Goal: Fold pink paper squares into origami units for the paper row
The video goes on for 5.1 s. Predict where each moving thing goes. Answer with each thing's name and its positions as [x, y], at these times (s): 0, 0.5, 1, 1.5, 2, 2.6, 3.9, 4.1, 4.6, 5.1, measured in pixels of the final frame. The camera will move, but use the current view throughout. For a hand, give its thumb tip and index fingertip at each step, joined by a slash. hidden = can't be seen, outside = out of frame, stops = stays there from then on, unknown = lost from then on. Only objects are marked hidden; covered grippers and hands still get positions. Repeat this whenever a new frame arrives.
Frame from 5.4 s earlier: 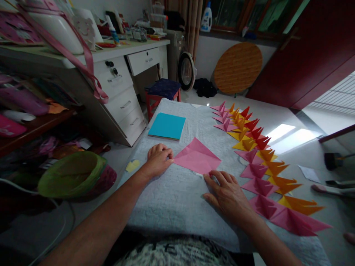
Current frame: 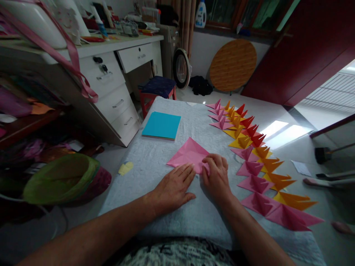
left hand: [195, 197]/[196, 173] [178, 166]/[179, 164] [174, 163]/[170, 165] [173, 162]/[170, 164] [169, 161]/[167, 163] [170, 162]/[166, 157] [166, 166]/[168, 161] [167, 167]/[168, 164] [169, 164]/[167, 163] [165, 162]/[166, 162]
right hand: [204, 166]/[201, 163] [189, 177]/[184, 174] [179, 185]/[177, 169] [178, 187]/[177, 170] [177, 188]/[177, 170] [174, 187]/[173, 168] [173, 187]/[175, 166] [173, 187]/[175, 167] stops

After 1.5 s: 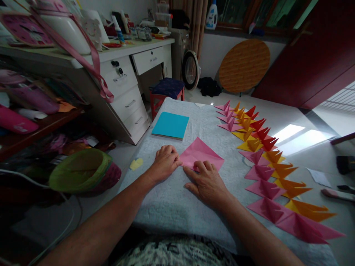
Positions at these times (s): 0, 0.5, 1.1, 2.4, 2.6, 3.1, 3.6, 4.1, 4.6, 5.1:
left hand: [181, 162]/[177, 163] [177, 160]/[174, 162] [178, 160]/[174, 156] [174, 164]/[176, 160] [175, 165]/[175, 162] [176, 162]/[175, 162] [172, 160]/[174, 160] [180, 161]/[175, 154] stops
right hand: [184, 186]/[184, 169] [183, 186]/[184, 169] [181, 185]/[181, 167] [180, 185]/[182, 165] [180, 185]/[182, 166] [181, 185]/[180, 167] [180, 186]/[180, 166] [180, 185]/[180, 165] [193, 193]/[197, 166] [205, 200]/[211, 172]

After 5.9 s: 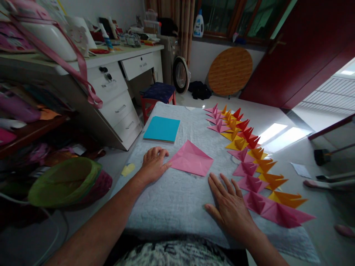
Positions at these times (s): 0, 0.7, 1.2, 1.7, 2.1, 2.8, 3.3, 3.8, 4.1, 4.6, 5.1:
left hand: [169, 162]/[167, 157] [176, 174]/[179, 158] [180, 166]/[181, 159] [176, 167]/[181, 162] [176, 162]/[178, 161] [179, 157]/[173, 140] [180, 161]/[184, 155] [176, 163]/[181, 151] [164, 163]/[177, 151] [169, 164]/[182, 159] [175, 162]/[180, 162]
right hand: [206, 202]/[207, 180] [200, 173]/[196, 169] [208, 173]/[203, 174] [208, 170]/[204, 172] [205, 166]/[204, 160] [205, 166]/[201, 155] [205, 164]/[205, 149] [201, 167]/[197, 161] [200, 176]/[193, 164] [203, 178]/[194, 160] [202, 182]/[193, 159]

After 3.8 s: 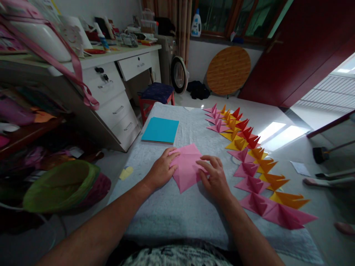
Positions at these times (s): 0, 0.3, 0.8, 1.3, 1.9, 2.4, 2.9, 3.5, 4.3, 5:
left hand: [175, 165]/[181, 153] [163, 165]/[177, 153] [168, 166]/[181, 161] [174, 164]/[179, 164] [177, 171]/[183, 172] [180, 168]/[185, 158] [182, 165]/[186, 162] [181, 164]/[186, 160] [178, 163]/[186, 158] [178, 161]/[185, 156]
right hand: [202, 169]/[197, 163] [200, 178]/[193, 166] [203, 180]/[194, 161] [202, 183]/[193, 161] [198, 176]/[190, 173] [203, 167]/[201, 164] [202, 167]/[199, 167] stops

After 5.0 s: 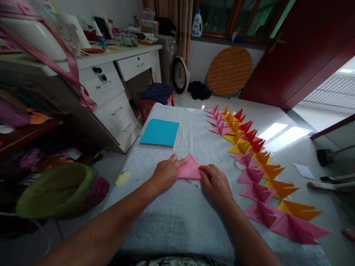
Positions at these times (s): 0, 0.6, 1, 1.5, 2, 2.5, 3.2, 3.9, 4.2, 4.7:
left hand: [179, 166]/[186, 160] [178, 166]/[186, 160] [178, 167]/[186, 161] [186, 170]/[190, 169] [197, 195]/[198, 171] [196, 197]/[199, 173] [190, 206]/[196, 176] [164, 199]/[165, 178] [175, 197]/[179, 180] [162, 196]/[163, 180]
right hand: [203, 173]/[198, 170] [203, 172]/[197, 170] [203, 172]/[197, 170] [203, 173]/[197, 171] [210, 174]/[207, 164] [199, 189]/[192, 177] [192, 198]/[195, 178] [179, 201]/[181, 176] [180, 203]/[183, 178] [205, 204]/[210, 183]

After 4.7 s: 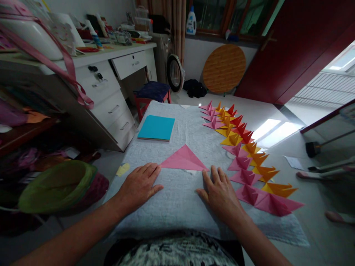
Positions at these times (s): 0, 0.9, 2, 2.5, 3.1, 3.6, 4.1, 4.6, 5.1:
pink paper square: [184, 160] [184, 157] [185, 159] [185, 155] [184, 157] [185, 158] [185, 164] [185, 171] [184, 171]
left hand: [160, 184]/[160, 170] [175, 163]/[174, 158] [176, 160]/[176, 148] [173, 160]/[174, 150] [175, 159]/[176, 145] [180, 156]/[182, 157] [183, 155]/[184, 157] [185, 166]/[188, 164] [189, 166]/[192, 165]
right hand: [199, 189]/[203, 171] [202, 159]/[202, 161] [186, 165]/[184, 160] [203, 158]/[204, 146] [202, 157]/[199, 153] [200, 158]/[197, 159] [200, 162]/[196, 161] [195, 163]/[195, 155] [189, 170]/[193, 153]

